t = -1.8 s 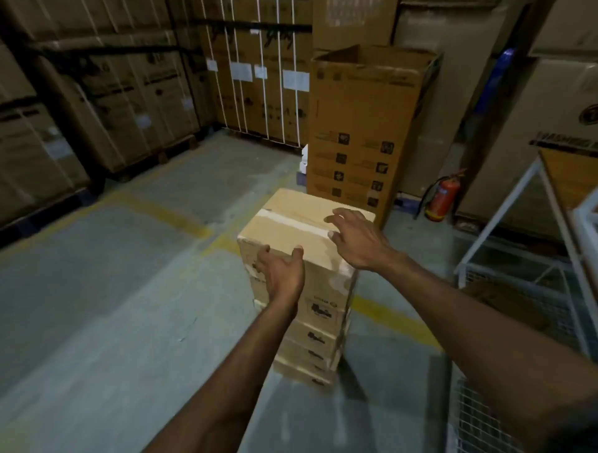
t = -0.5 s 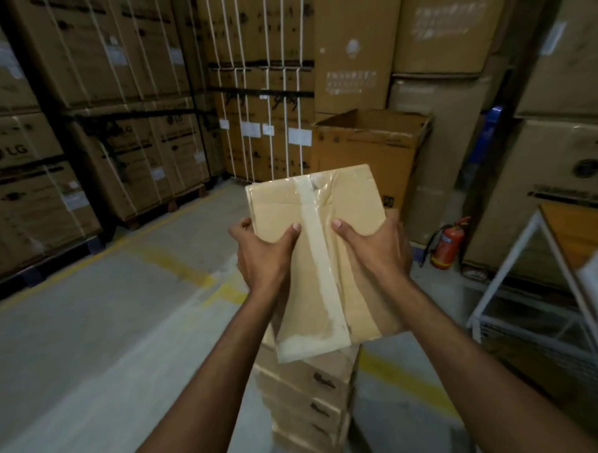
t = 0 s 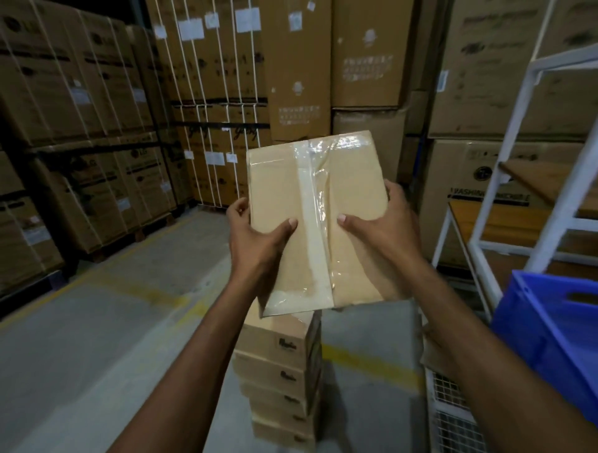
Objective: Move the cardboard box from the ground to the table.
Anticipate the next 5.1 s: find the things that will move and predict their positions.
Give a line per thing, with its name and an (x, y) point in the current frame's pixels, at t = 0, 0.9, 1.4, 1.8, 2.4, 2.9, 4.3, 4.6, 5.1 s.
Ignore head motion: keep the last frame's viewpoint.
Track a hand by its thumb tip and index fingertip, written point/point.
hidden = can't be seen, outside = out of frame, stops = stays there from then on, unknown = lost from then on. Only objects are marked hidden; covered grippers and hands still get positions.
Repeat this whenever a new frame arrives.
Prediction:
taped cardboard box with a torn hole: (322, 224) outside hidden hidden hidden hidden hidden hidden hidden
left hand: (298, 222)/(247, 197) outside/(559, 359) unknown
right hand: (341, 219)/(382, 179) outside unknown

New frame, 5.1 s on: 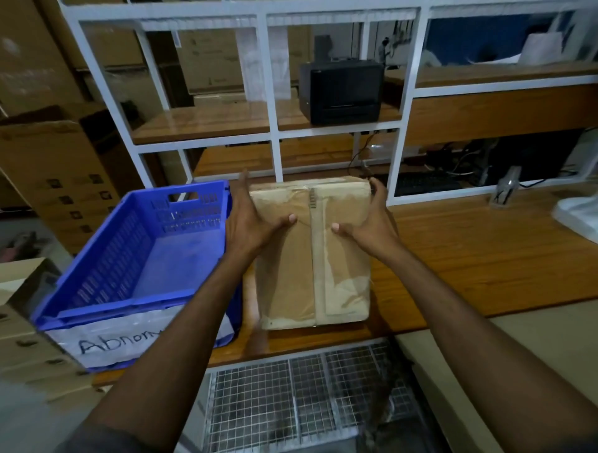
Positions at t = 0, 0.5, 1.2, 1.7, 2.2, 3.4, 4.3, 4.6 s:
taped cardboard box with a torn hole: (313, 254) (305, 242) (303, 230) (312, 250) (324, 251) (313, 234) (299, 256) (299, 258)
left hand: (296, 213)/(245, 179) (289, 242)/(247, 214) (297, 284)/(251, 230) (297, 276)/(272, 237) (295, 252)/(262, 204) (278, 258)/(277, 216) (309, 235)/(280, 207) (318, 238)/(286, 207)
right hand: (334, 219)/(370, 186) (324, 248)/(352, 221) (320, 279)/(351, 225) (329, 285)/(353, 236) (345, 241)/(381, 216) (346, 228)/(379, 175) (344, 214)/(349, 210) (351, 203)/(354, 212)

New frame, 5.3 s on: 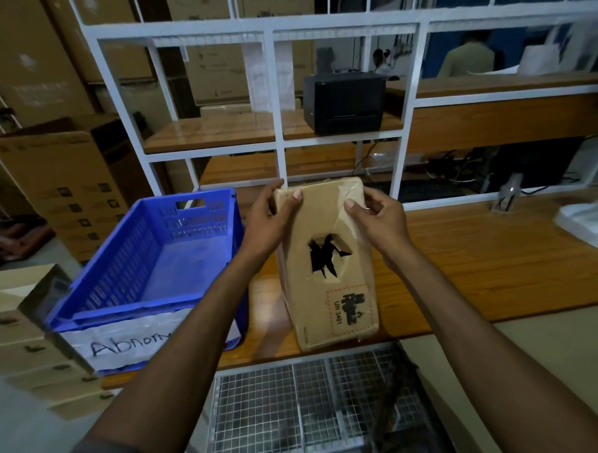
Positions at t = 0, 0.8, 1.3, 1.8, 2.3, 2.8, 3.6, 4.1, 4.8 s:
taped cardboard box with a torn hole: (326, 264) (314, 243) (313, 214) (315, 235) (322, 246) (335, 238) (337, 153) (202, 125) (140, 191)
left hand: (299, 194)/(278, 177) (301, 242)/(280, 209) (290, 206)/(270, 184) (312, 225)/(254, 201) (319, 238)/(281, 208) (312, 250)/(278, 207) (294, 197)/(262, 158) (158, 170)/(124, 129) (118, 213)/(103, 190)
right hand: (346, 202)/(355, 187) (330, 238)/(335, 222) (338, 210)/(346, 182) (323, 220)/(336, 183) (345, 243)/(341, 227) (356, 232)/(401, 187) (359, 185)/(441, 109) (241, 154)/(280, 81) (169, 197)/(181, 146)

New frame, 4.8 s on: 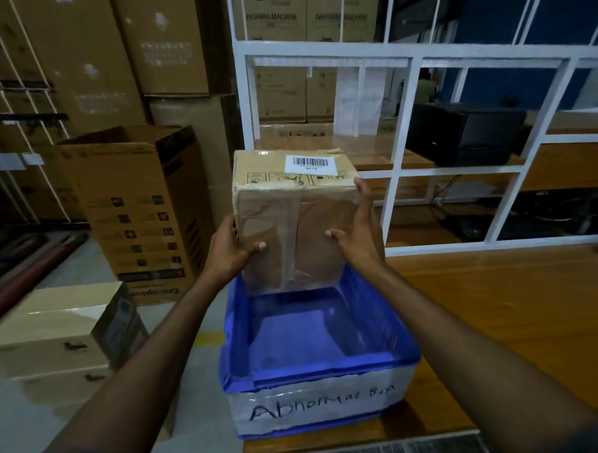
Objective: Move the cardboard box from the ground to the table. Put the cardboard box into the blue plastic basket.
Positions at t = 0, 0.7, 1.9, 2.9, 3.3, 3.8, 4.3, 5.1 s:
taped cardboard box with a torn hole: (295, 222) (291, 243) (293, 241) hidden hidden hidden hidden hidden
intact PICO cardboard box: (64, 327) (64, 327) (64, 327) (64, 327) (64, 327) (70, 323) (68, 321) (17, 281)
left hand: (265, 245)/(245, 217) (254, 260)/(244, 235) (230, 248)/(220, 232) outside outside (19, 315)/outside (10, 303)/outside outside
right hand: (328, 231)/(360, 177) (322, 243)/(336, 204) (287, 248)/(297, 213) (41, 304)/(42, 294) (45, 301)/(48, 291) (47, 302)/(59, 284) (44, 282)/(73, 272) (5, 222)/(59, 221)

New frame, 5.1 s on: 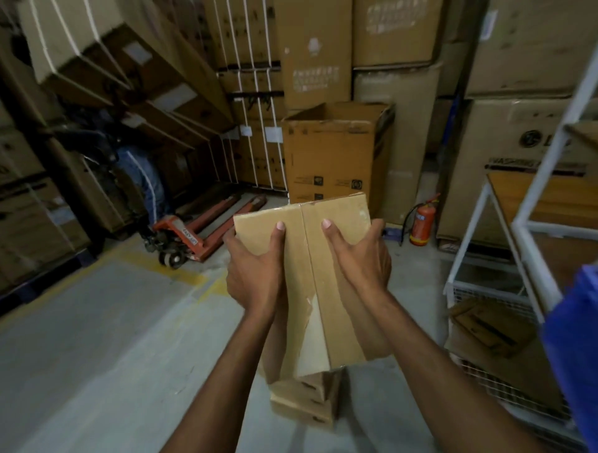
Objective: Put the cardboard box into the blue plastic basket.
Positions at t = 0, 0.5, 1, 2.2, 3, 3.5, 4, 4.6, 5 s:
intact PICO cardboard box: (313, 285) outside hidden hidden hidden hidden hidden hidden hidden
left hand: (278, 222)/(238, 224) (350, 380)/(244, 317) unknown
right hand: (329, 219)/(366, 222) (511, 405)/(594, 355) unknown

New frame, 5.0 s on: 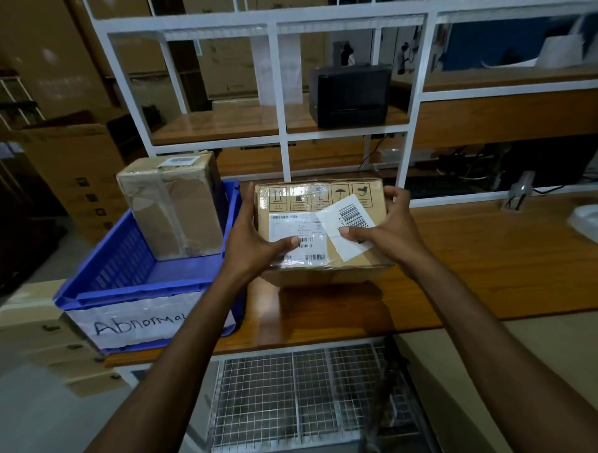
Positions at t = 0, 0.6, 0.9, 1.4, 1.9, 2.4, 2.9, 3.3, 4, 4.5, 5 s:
intact PICO cardboard box: (322, 232) (317, 238) (313, 263) (315, 257) (314, 245) (314, 259) (324, 242) (319, 248) (316, 231) (320, 227) (315, 225)
left hand: (301, 241)/(267, 184) (286, 226)/(269, 192) (285, 202)/(259, 183) (294, 241)/(254, 209) (299, 298)/(263, 253) (295, 282)/(266, 244) (294, 267)/(268, 219) (309, 272)/(305, 233) (313, 266)/(283, 232) (288, 206)/(279, 219) (306, 221)/(286, 214)
right hand: (343, 232)/(380, 191) (339, 228)/(362, 178) (339, 212)/(365, 182) (332, 232)/(367, 199) (333, 286)/(368, 235) (334, 281)/(360, 234) (349, 279)/(381, 216) (343, 297)/(377, 266) (339, 238)/(343, 216) (340, 204)/(358, 206) (320, 225)/(334, 218)

